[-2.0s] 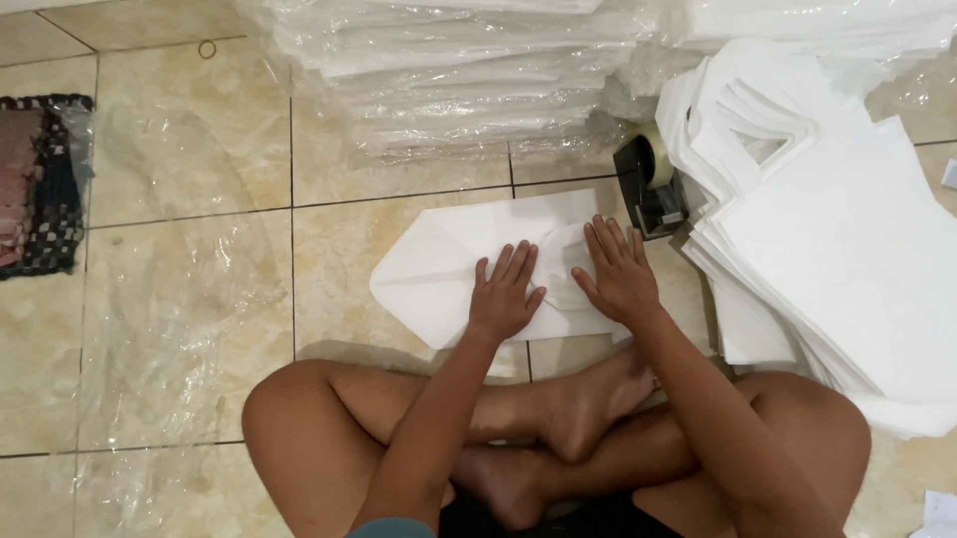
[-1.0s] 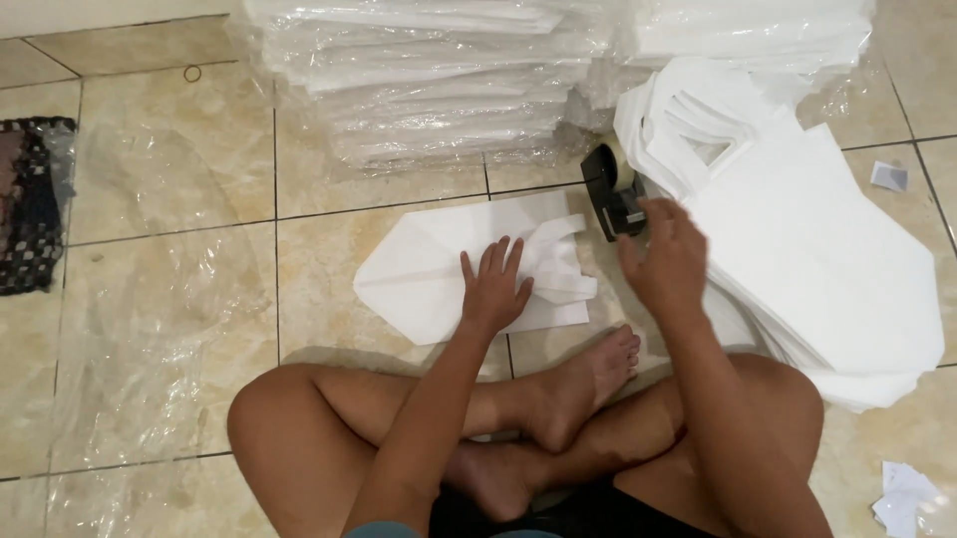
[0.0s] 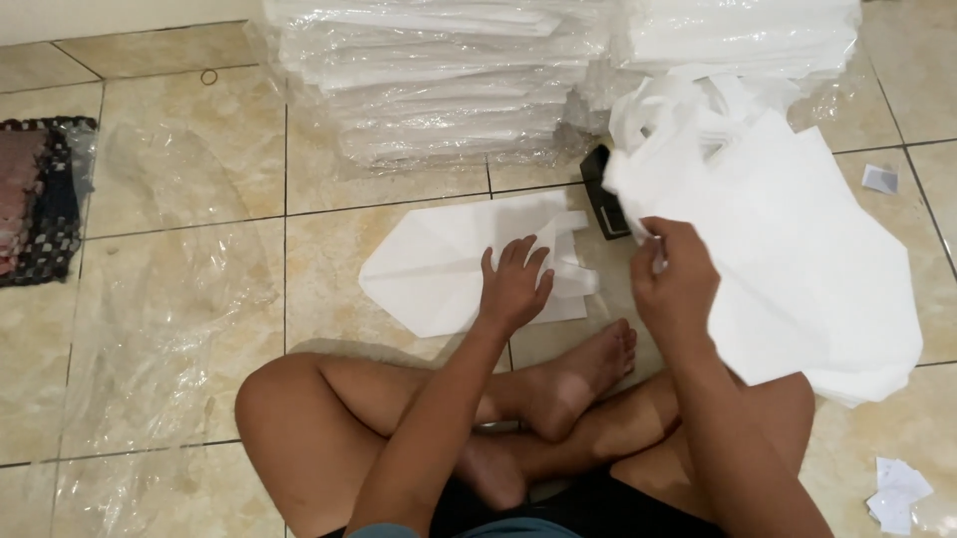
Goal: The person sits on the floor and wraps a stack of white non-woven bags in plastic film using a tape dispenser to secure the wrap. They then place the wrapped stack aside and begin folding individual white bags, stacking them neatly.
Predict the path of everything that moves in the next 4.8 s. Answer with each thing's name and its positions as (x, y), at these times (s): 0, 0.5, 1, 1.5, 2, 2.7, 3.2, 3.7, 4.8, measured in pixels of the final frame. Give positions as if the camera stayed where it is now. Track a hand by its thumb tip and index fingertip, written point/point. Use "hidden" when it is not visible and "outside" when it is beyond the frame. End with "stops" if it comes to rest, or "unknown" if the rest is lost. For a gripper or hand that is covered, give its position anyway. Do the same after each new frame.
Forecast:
white non-woven bag: (755, 239) (503, 171) (479, 249) (476, 256) (471, 255) (481, 258) (482, 258) (480, 254) (466, 258)
left hand: (548, 270)/(544, 252) (528, 293)/(521, 269) (380, 280)/(398, 269) (413, 301)/(390, 305) (416, 295)/(390, 303) (424, 300)/(403, 303) (432, 303)/(394, 304) (469, 305)/(438, 263) (550, 307)/(573, 287)
right hand: (655, 242)/(646, 223) (596, 198)/(608, 176) (562, 300)/(573, 297) (572, 280)/(594, 275) (578, 286)/(591, 277) (579, 287)/(595, 279) (582, 289)/(600, 281) (577, 287)/(594, 280) (564, 312)/(563, 284)

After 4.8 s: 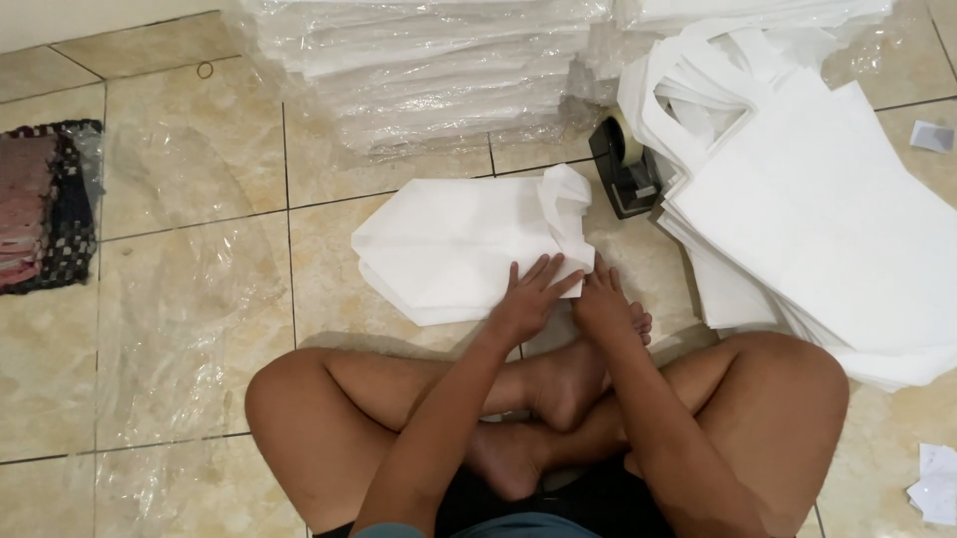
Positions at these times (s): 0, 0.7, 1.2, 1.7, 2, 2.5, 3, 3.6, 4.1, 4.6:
white non-woven bag: (473, 244) (482, 250) (500, 244) (505, 242) (505, 242) (500, 239) (500, 239) (500, 239) (500, 239) hidden
white non-woven bag: hidden hidden (817, 216) (817, 216) (817, 216) (817, 216) (837, 222) (805, 161) (571, 216) (510, 235)
left hand: (557, 293)/(581, 271) (566, 320)/(558, 265) (406, 268)/(376, 268) (411, 274)/(383, 266) (395, 272)/(373, 265) (559, 283)/(572, 247) (568, 273)/(566, 232) (549, 245)/(514, 206) (462, 263)/(445, 253) (407, 254)/(406, 238)
right hand: (575, 295)/(573, 266) (578, 271)/(610, 243) (599, 277)/(623, 231) (573, 277)/(578, 234) (551, 275)/(561, 235) (660, 245)/(693, 199) (737, 227)/(733, 214) (925, 254)/(943, 235) (647, 262)/(675, 213) (675, 295)/(653, 217)

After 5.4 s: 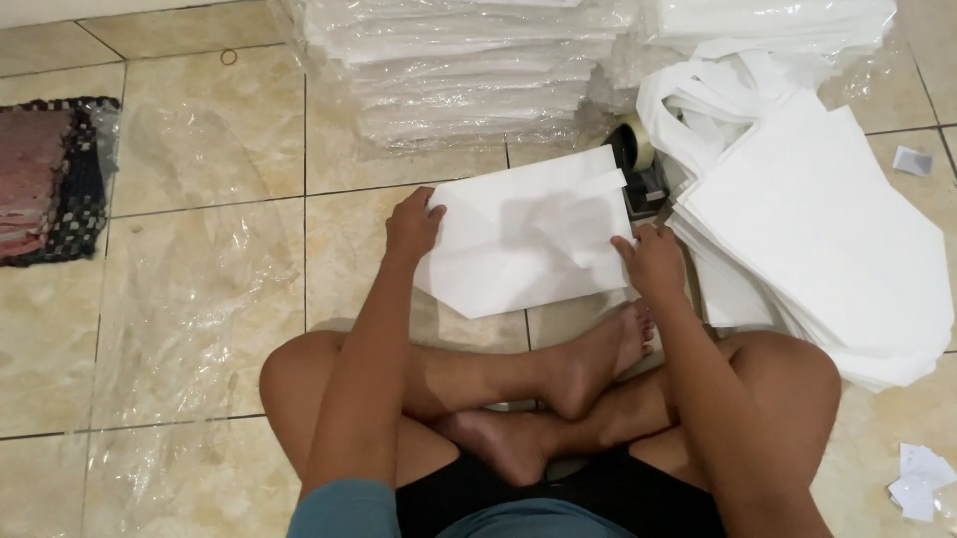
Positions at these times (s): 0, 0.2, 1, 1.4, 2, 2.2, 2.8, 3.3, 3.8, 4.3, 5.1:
white non-woven bag: (520, 232) (523, 235) (517, 250) (512, 246) (509, 242) (511, 248) (511, 248) (511, 248) (511, 248) hidden hidden
white non-woven bag: (818, 227) (818, 227) (818, 227) (818, 227) (818, 227) (818, 227) (777, 218) (801, 130) (638, 126) (497, 223) (515, 244)
left hand: (443, 208)/(437, 197) (445, 211)/(436, 200) (430, 238)/(416, 240) (566, 272)/(562, 238) (574, 273)/(562, 231) (585, 262)/(570, 216) (549, 255)/(546, 237) (553, 249)/(537, 223) (483, 233)/(508, 226) (384, 256)/(378, 240) (418, 265)/(391, 256)
right hand: (618, 235)/(641, 236) (615, 238)/(636, 243) (615, 250)/(626, 234) (616, 249)/(627, 237) (619, 244)/(641, 237) (678, 232)/(704, 207) (808, 217)/(811, 194) (919, 202)/(933, 181) (762, 186)/(786, 133) (639, 253)/(639, 210) (611, 280)/(611, 258)

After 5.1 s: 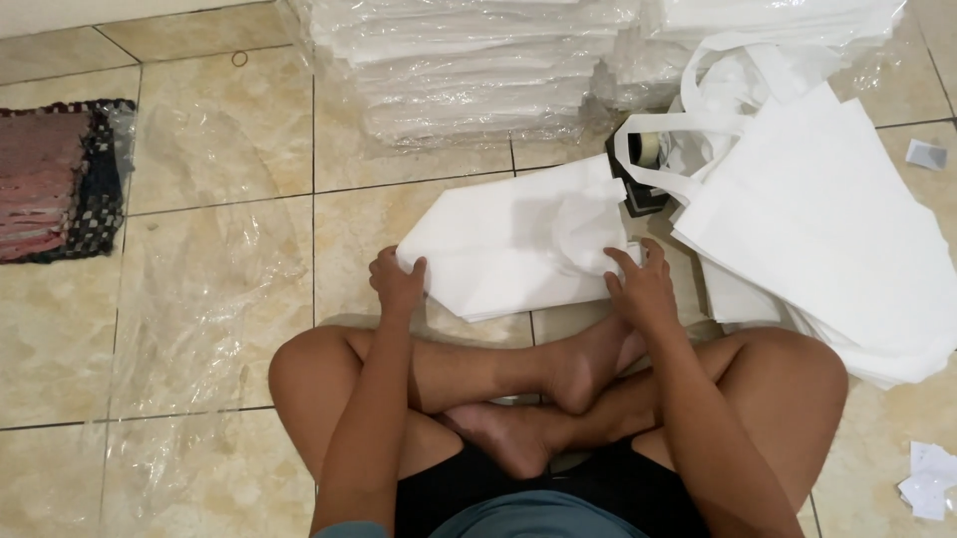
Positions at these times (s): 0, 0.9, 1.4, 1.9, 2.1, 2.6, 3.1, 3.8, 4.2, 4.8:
white non-woven bag: (819, 221) (819, 221) (819, 221) (819, 221) (819, 221) (819, 221) (819, 221) (813, 169) (652, 136) (510, 197)
left hand: (420, 260)/(394, 252) (412, 264)/(402, 264) (410, 255)/(397, 251) (406, 254)/(390, 247) (406, 255)/(390, 246) (413, 254)/(384, 240) (586, 274)/(581, 236) (567, 254)/(557, 231) (483, 238)/(479, 234) (401, 234)/(391, 219)
right hand: (611, 274)/(611, 252) (614, 271)/(613, 243) (607, 287)/(605, 248) (595, 301)/(601, 243) (595, 302)/(601, 242) (613, 299)/(660, 230) (683, 275)/(727, 225) (908, 242)/(913, 216) (762, 217)/(809, 188) (644, 225)/(641, 223)

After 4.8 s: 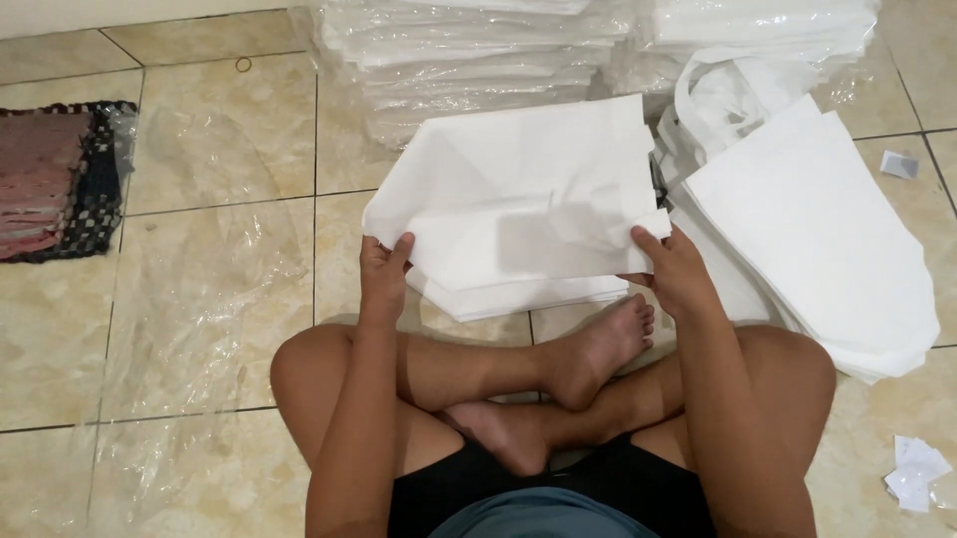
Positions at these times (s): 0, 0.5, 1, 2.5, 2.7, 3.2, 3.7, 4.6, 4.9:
white non-woven bag: (516, 197) (513, 239) (517, 240) (437, 261) hidden hidden hidden hidden hidden
white non-woven bag: (810, 232) (810, 232) (810, 232) (615, 174) (551, 204) (514, 230) (517, 239) (525, 255) (519, 259)
left hand: (408, 232)/(398, 219) (423, 265)/(401, 261) (412, 258)/(391, 253) (506, 248)/(471, 209) (466, 251)/(448, 236) (449, 227)/(431, 218) (425, 212)/(417, 206) (460, 239)/(431, 218) (474, 224)/(451, 205)
right hand: (644, 225)/(640, 224) (602, 262)/(634, 243) (600, 267)/(632, 247) (761, 241)/(791, 209) (722, 266)/(738, 196) (622, 241)/(641, 213) (603, 242)/(616, 207) (587, 251)/(591, 225) (568, 253)/(586, 230)

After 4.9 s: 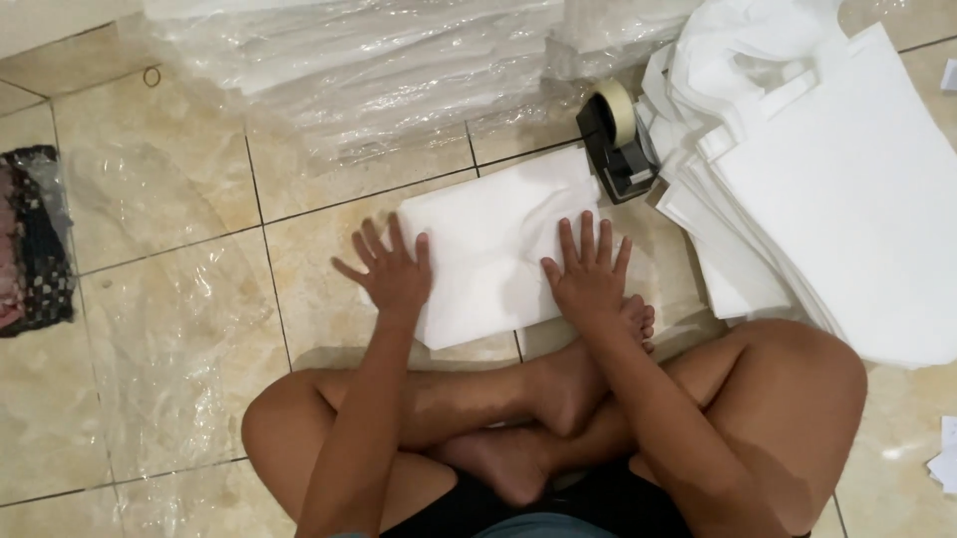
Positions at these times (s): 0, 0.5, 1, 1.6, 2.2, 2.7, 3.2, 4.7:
white non-woven bag: (501, 250) (479, 246) (485, 243) (488, 242) (482, 247) (480, 245) (476, 242) (415, 385)
white non-woven bag: (852, 187) (852, 187) (852, 187) (852, 187) (852, 187) (852, 187) (852, 187) (701, 254)
left hand: (433, 239)/(404, 219) (567, 259)/(551, 215) (564, 259)/(549, 216) (563, 260)/(547, 217) (556, 260)/(547, 217) (561, 259)/(547, 216) (556, 253)/(542, 208) (248, 326)/(264, 248)
right hand: (544, 257)/(563, 223) (600, 249)/(625, 225) (573, 292)/(617, 254) (582, 273)/(630, 250) (573, 273)/(607, 245) (580, 274)/(607, 257) (587, 255)/(599, 219) (870, 332)/(876, 285)

